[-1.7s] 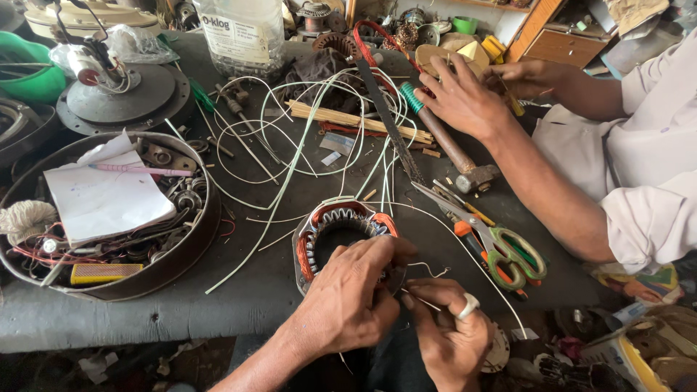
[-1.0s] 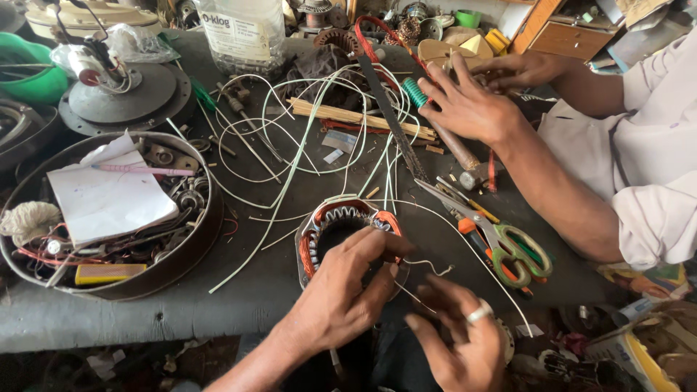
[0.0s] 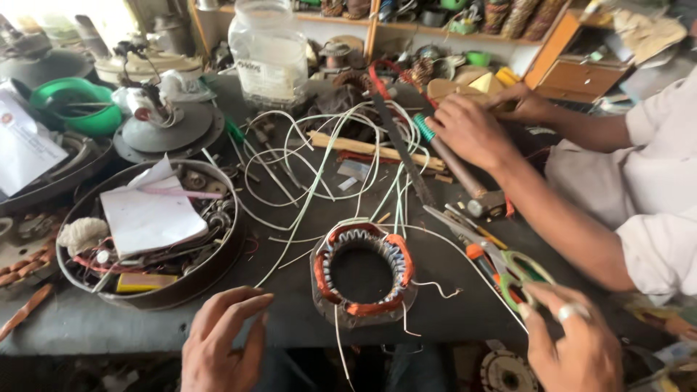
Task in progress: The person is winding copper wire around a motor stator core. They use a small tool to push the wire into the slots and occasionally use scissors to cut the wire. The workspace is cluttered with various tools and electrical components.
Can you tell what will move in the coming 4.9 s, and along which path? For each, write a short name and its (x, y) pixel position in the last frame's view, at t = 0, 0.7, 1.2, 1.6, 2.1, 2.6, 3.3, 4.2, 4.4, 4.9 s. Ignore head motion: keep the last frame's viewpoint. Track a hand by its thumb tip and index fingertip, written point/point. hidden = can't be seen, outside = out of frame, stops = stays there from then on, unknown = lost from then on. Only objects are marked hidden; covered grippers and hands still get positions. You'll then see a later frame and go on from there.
copper-wound motor stator: (363, 272) (363, 272) (363, 272) (363, 272) (363, 272) (363, 272) (363, 272) (370, 259) stops
green-handled scissors: (498, 258) (379, 312) (322, 338) (317, 330) (322, 333) (287, 371) (523, 255) stops
long pale green insulation sleeving: (308, 199) (308, 199) (320, 194) (328, 182) (337, 186) (325, 204) stops
short insulation sleeve piece: hidden hidden hidden hidden (264, 268) (220, 286) (402, 390) (447, 378) (436, 375) (421, 377)
left hand: (265, 315)/(269, 294) (246, 310)/(228, 288) (246, 289)/(241, 278) (255, 279)/(251, 265) (271, 274)/(268, 264) (243, 280)/(245, 274) outside/(375, 382) (358, 352)/(365, 337) (367, 348)/(370, 334) (372, 346)/(373, 331)
right hand: (503, 259)/(500, 242) (461, 128)/(448, 119) (467, 127)/(450, 118) (462, 128)/(444, 117) (467, 128)/(451, 118) (475, 139)/(459, 125) outside/(448, 378) (446, 382)/(449, 365) (429, 380)/(433, 367) (417, 384)/(424, 368)

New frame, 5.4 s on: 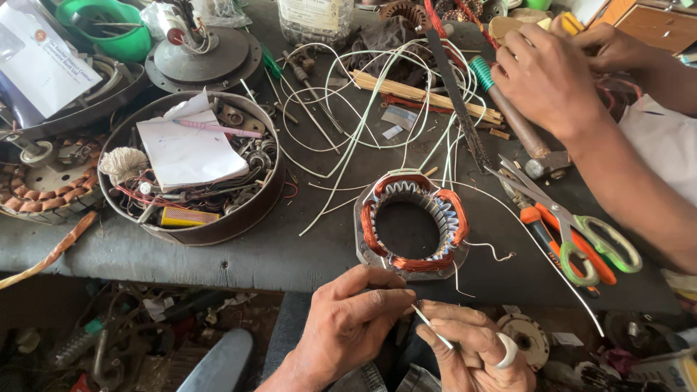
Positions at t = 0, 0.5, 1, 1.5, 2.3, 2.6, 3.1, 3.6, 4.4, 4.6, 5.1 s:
copper-wound motor stator: (411, 225) (412, 227) (418, 226) (415, 229) (413, 244) (413, 244) (410, 241) (407, 238) (412, 230) stops
short insulation sleeve piece: (433, 328) (414, 316) (472, 317) (472, 317) (472, 317) (472, 317) (472, 317) (472, 317) hidden hidden hidden
left hand: (404, 310)/(411, 296) (397, 305)/(403, 278) (353, 268)/(384, 221) (377, 260)/(387, 253) (483, 217)/(506, 208) (476, 214)/(486, 224) (473, 218)/(481, 193) (465, 212)/(473, 188) (504, 313)/(513, 296) (501, 288)/(501, 270) (490, 273)/(491, 263)
right hand: (426, 330)/(438, 323) (408, 315)/(419, 312) (438, 328)/(452, 314) (500, 331)/(486, 283) (496, 301)/(507, 250) (516, 306)/(520, 264) (505, 304)/(510, 260) (512, 298)/(520, 258) (498, 271)/(497, 268) (488, 276)/(483, 271) (497, 275)/(502, 267)

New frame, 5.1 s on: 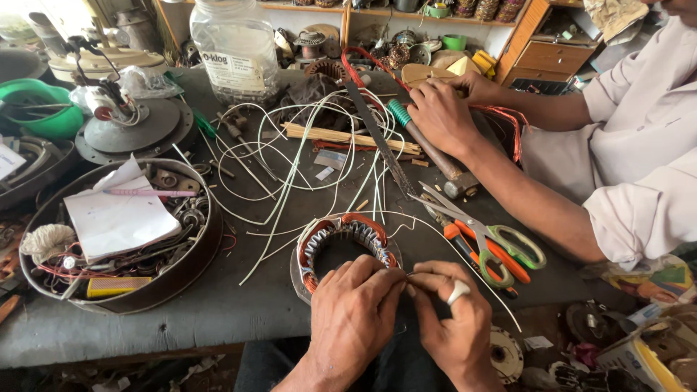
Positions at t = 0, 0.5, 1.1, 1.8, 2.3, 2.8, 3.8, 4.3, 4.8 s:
right hand: (416, 286)/(417, 278) (413, 274)/(410, 270) (422, 270)/(423, 253) (414, 273)/(414, 265) (415, 272)/(414, 258) (416, 271)/(412, 259) (413, 275)/(408, 264) (420, 272)/(414, 263) (414, 275)/(410, 267)

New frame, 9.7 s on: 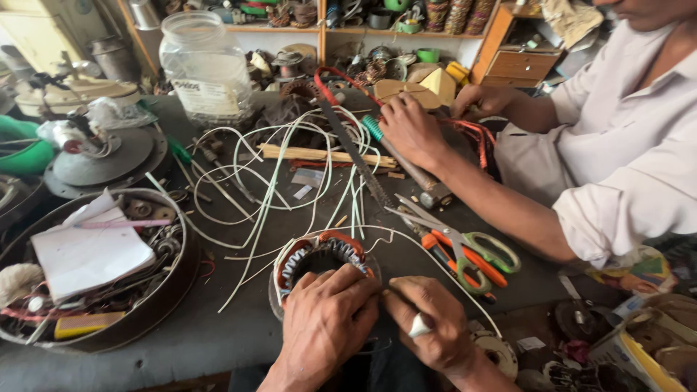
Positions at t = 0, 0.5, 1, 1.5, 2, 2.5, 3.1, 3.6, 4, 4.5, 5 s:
green-handled scissors: (456, 240) (457, 243) (471, 231) (459, 228) (457, 226) (417, 339) (404, 337) (477, 290) (494, 254) (502, 251) (502, 251)
left hand: (375, 302)/(378, 288) (377, 296)/(377, 288) (378, 296)/(377, 286) (381, 297)/(382, 287) (376, 293)/(376, 283) (378, 284)/(377, 275) (375, 286)/(377, 277) (375, 288)/(374, 274) (371, 283)/(366, 268) (366, 282)/(360, 264) (366, 288)/(361, 269)
right hand: (393, 301)/(392, 290) (449, 283)/(464, 246) (483, 254)/(494, 244) (469, 258)/(474, 246) (484, 239)/(483, 228) (404, 374)/(442, 346) (403, 365)/(421, 346) (456, 331)/(499, 314) (513, 277)/(518, 245) (380, 279)/(379, 273) (376, 280)/(377, 273)

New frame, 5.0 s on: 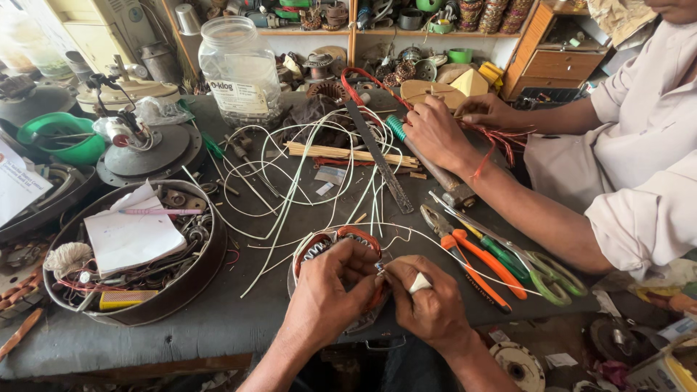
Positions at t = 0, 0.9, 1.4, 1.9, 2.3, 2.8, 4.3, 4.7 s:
left hand: (377, 280)/(374, 262) (386, 275)/(389, 266) (387, 279)/(385, 274) (390, 272)/(391, 260) (389, 279)/(382, 272) (393, 275)/(390, 268) (400, 283)/(392, 269) (361, 318)/(361, 297)
right hand: (388, 274)/(389, 266) (403, 269)/(398, 265) (400, 268)/(399, 265) (402, 268)/(399, 265) (401, 269)/(399, 265) (402, 270)/(400, 265) (405, 284)/(400, 265) (398, 280)/(392, 275)

